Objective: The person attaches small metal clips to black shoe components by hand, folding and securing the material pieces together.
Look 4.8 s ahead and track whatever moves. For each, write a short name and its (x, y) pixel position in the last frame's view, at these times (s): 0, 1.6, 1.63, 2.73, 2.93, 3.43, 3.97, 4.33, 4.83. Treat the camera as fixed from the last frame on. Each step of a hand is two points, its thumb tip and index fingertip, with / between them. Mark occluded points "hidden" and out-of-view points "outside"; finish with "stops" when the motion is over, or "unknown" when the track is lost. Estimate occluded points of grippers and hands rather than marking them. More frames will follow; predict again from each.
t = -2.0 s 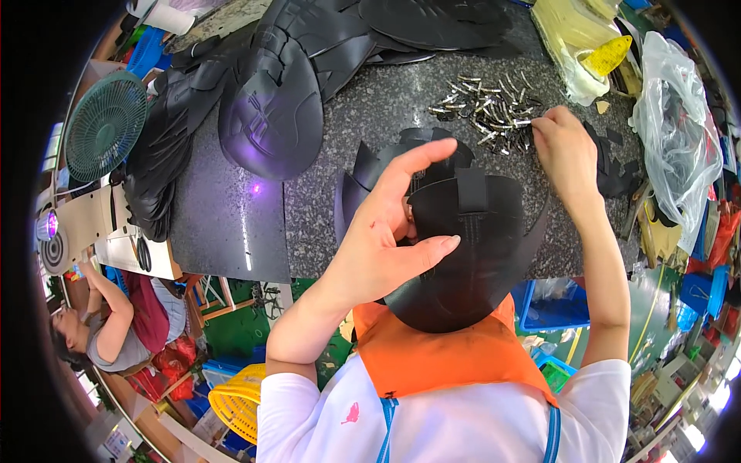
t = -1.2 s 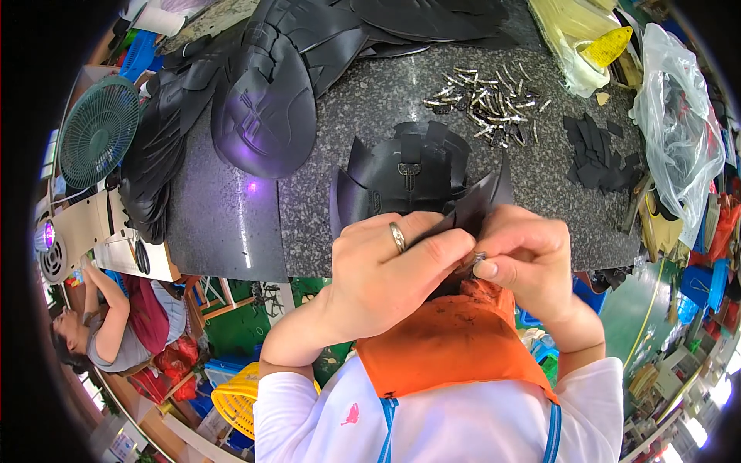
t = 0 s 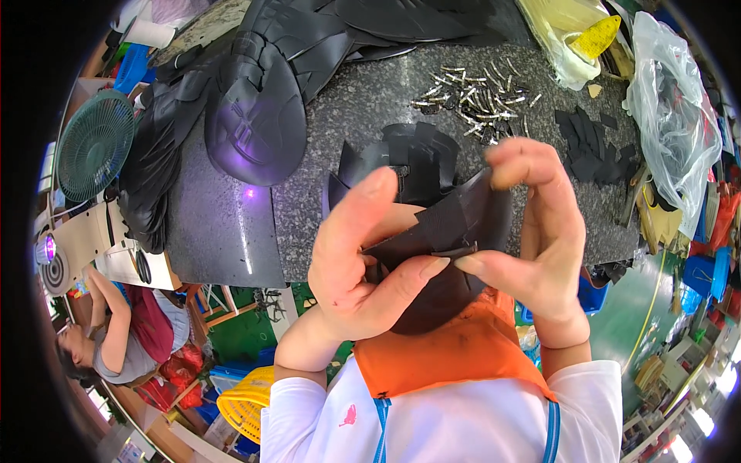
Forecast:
black shoe upper: (446, 257) (413, 208) stops
black shoe upper: (256, 119) (258, 136) (257, 137) (190, 166) (275, 257) (423, 287) (443, 286) (449, 289) (437, 280)
small metal clip: (456, 252) (389, 149) stops
short black strap: (443, 223) (385, 129) stops
short black strap: hidden hidden hidden (571, 131) (574, 146) (461, 211) (458, 208) (456, 206) (453, 202)
left hand: (435, 267)/(374, 166) (252, 127)/(212, 130) (252, 127)/(212, 131) (184, 166)/(174, 149) (314, 201)/(297, 147) (448, 247)/(448, 194) (443, 246)/(427, 159) (433, 246)/(424, 175) (449, 247)/(450, 202)
right hand: (465, 229)/(501, 192) (588, 147)/(593, 135) (589, 148)/(594, 138) (582, 138)/(581, 129) (562, 168)/(567, 147) (484, 222)/(484, 209) (462, 227)/(452, 186) (453, 251)/(447, 203) (492, 219)/(482, 191)

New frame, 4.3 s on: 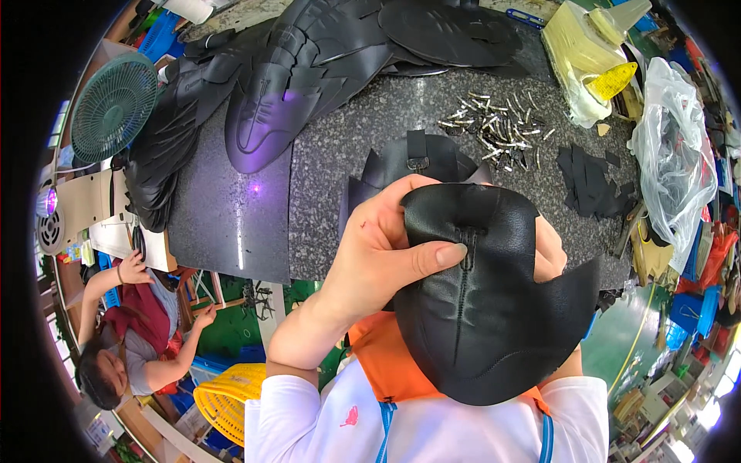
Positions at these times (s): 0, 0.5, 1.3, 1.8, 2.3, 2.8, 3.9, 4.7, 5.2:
black shoe upper: (480, 289) (469, 281) (482, 288) (472, 283) (479, 227) (482, 234) (454, 278) (508, 253) (397, 219)
small metal clip: hidden hidden hidden hidden (483, 267) (484, 276) hidden hidden (434, 166)
short black strap: (481, 222) (479, 219) (485, 244) (482, 226) (483, 227) (485, 229) hidden hidden hidden
left hand: (461, 255)/(458, 192) (469, 259)/(474, 219) (475, 285)/(478, 253) (450, 267)/(472, 231) (468, 280)/(493, 239) (470, 276)/(476, 219) (469, 270)/(469, 232) (467, 268)/(452, 237) (321, 243)/(321, 219)
right hand: (469, 264)/(471, 220) (510, 237)/(506, 212) (479, 222)/(487, 240) (547, 163)/(549, 159) (488, 270)/(487, 266) (480, 289)/(486, 267) (496, 260)/(514, 249) (518, 236)/(531, 197) (502, 240)/(514, 194)

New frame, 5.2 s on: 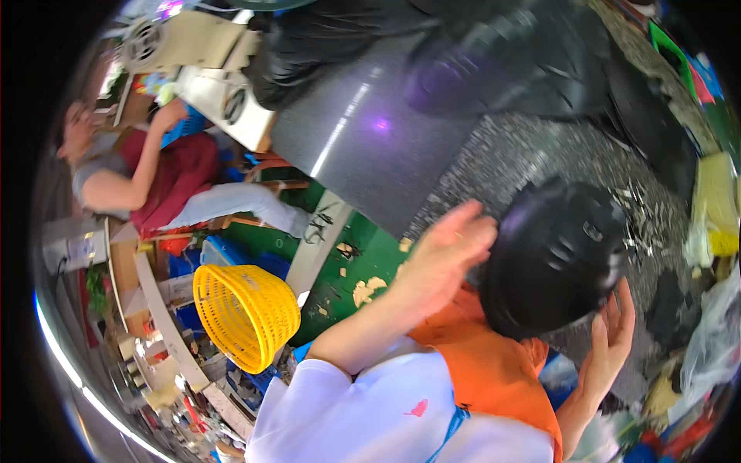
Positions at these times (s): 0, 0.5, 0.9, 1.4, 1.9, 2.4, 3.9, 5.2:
black shoe upper: (556, 257) (544, 261) (211, 123) (305, 74) (340, 112) hidden (383, 117) (383, 117)
stack of black shoe uppers: (546, 260) (544, 263) (256, 132) (313, 85) (352, 133) (378, 135) stops
black shoe upper: (463, 75) (463, 75) (463, 75) (463, 75) (463, 75) (471, 85) (562, 326) (571, 347)
small metal clip: (591, 230) (412, 135) (156, 95) (313, 22) hidden hidden hidden hidden
left hand: (489, 234)/(482, 207) (536, 265)/(525, 196) (197, 185)/(182, 153) (284, 103)/(249, 79) (320, 116)/(299, 95) (477, 66)/(467, 29) (581, 313)/(601, 264) (583, 330)/(601, 300)
right hand: (603, 322)/(627, 292) (576, 324)/(603, 292) (480, 215)/(498, 168) (369, 266)/(370, 238) (392, 293)/(391, 266) (607, 249)/(616, 246) (585, 316)/(598, 289) (630, 293)/(633, 290)

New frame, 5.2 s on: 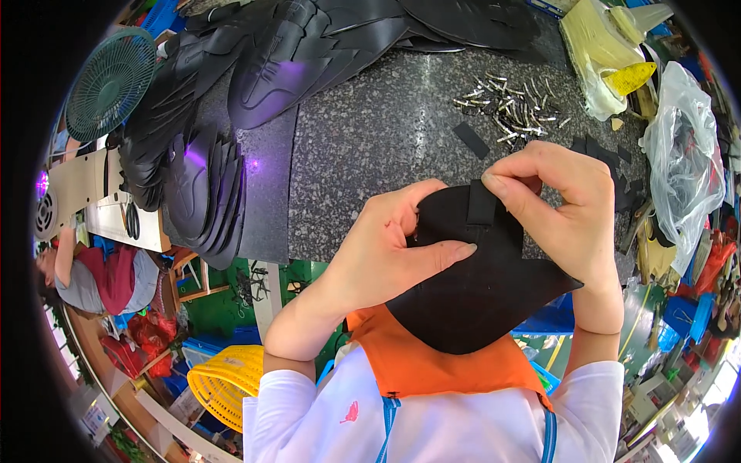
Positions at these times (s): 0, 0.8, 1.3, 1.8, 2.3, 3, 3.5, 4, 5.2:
black shoe upper: (475, 278) (483, 277) (471, 249) (468, 224) (471, 213) (467, 225) (477, 251) (465, 261) (399, 147)
small metal clip: hidden hidden hidden (523, 162) (481, 244) (482, 235) (480, 227) (480, 231) (401, 168)
short black strap: (480, 203) (496, 210) (460, 177) hidden hidden (481, 212) (481, 198) (469, 205) (398, 149)
left hand: (468, 256)/(472, 211) (478, 252)/(479, 219) (448, 219)/(448, 158) (455, 230)/(465, 189) (459, 251)/(478, 225) (466, 255)/(469, 198) (471, 229)/(459, 161) (468, 240)/(477, 233) (265, 73)/(244, 50)
right hand: (498, 182)/(502, 176) (497, 183)/(499, 196) (575, 161)/(580, 150) (532, 169)/(531, 165) (478, 253)/(479, 247) (477, 248)/(485, 241) (485, 246)/(502, 220) (476, 244)/(488, 218) (445, 172)/(455, 140)

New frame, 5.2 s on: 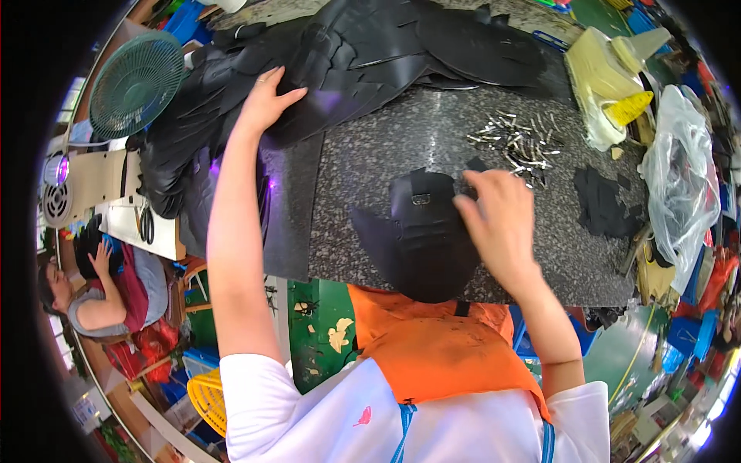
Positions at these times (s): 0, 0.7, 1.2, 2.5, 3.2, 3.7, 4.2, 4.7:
black shoe upper: (301, 98) (421, 251) (446, 284) (474, 297) (469, 285) (471, 289) (455, 271) (475, 256)
short black strap: (476, 166) (521, 165) (476, 221) hidden (490, 227) (495, 233) (461, 214) hidden
left hand: (300, 94)/(279, 68) (401, 218)/(405, 184) (461, 250)/(468, 215) (469, 250)/(470, 196) (482, 263)/(488, 230) (485, 267)/(489, 233) (468, 241)/(470, 187) (483, 249)/(493, 225)
right hand: (465, 203)/(475, 174) (516, 181)/(519, 168) (485, 224)/(489, 211) (490, 244)/(491, 224) (516, 224)/(517, 215) (506, 204)/(511, 207) (567, 191)/(571, 175) (521, 231)/(519, 218)

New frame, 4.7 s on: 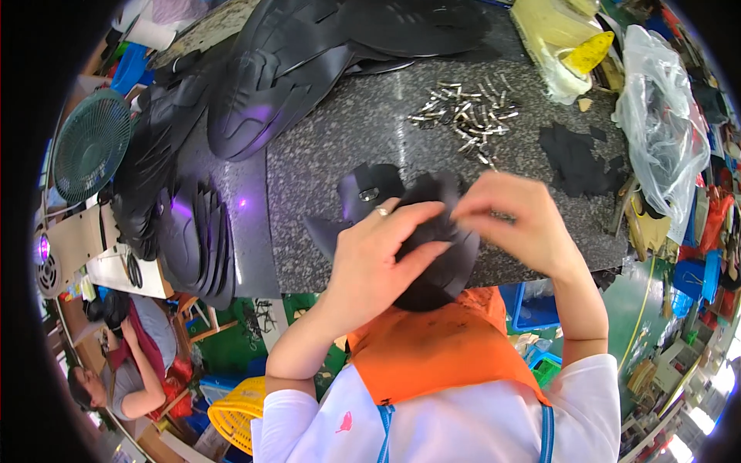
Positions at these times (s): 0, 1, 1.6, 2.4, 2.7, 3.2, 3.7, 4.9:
black shoe upper: (438, 243) (428, 245) (434, 270) (440, 279) (430, 275) (374, 224) stops
black shoe upper: (250, 110) (250, 110) (250, 110) (250, 110) (250, 110) (268, 91) (257, 148) (430, 289)
small metal clip: hidden (440, 261) (458, 252) (445, 256) (429, 240) (389, 205) (357, 177) (357, 177)
short black strap: hidden hidden hidden (438, 239) (416, 221) (383, 187) (355, 159) (355, 159)
short black strap: hidden hidden hidden hidden hidden hidden (566, 168) (436, 235)
left hand: (434, 239)/(439, 212) (422, 259)/(411, 195) (438, 277)/(442, 231) (429, 266)/(438, 257) (408, 247)/(420, 236) (275, 91)/(246, 71) (250, 118)/(228, 104) (434, 260)/(432, 223)
right hand: (474, 211)/(470, 197) (447, 264)/(449, 249) (446, 264)/(458, 254) (447, 259)/(467, 235) (437, 249)/(456, 227) (387, 197)/(401, 159) (570, 174)/(579, 165) (455, 237)/(454, 232)

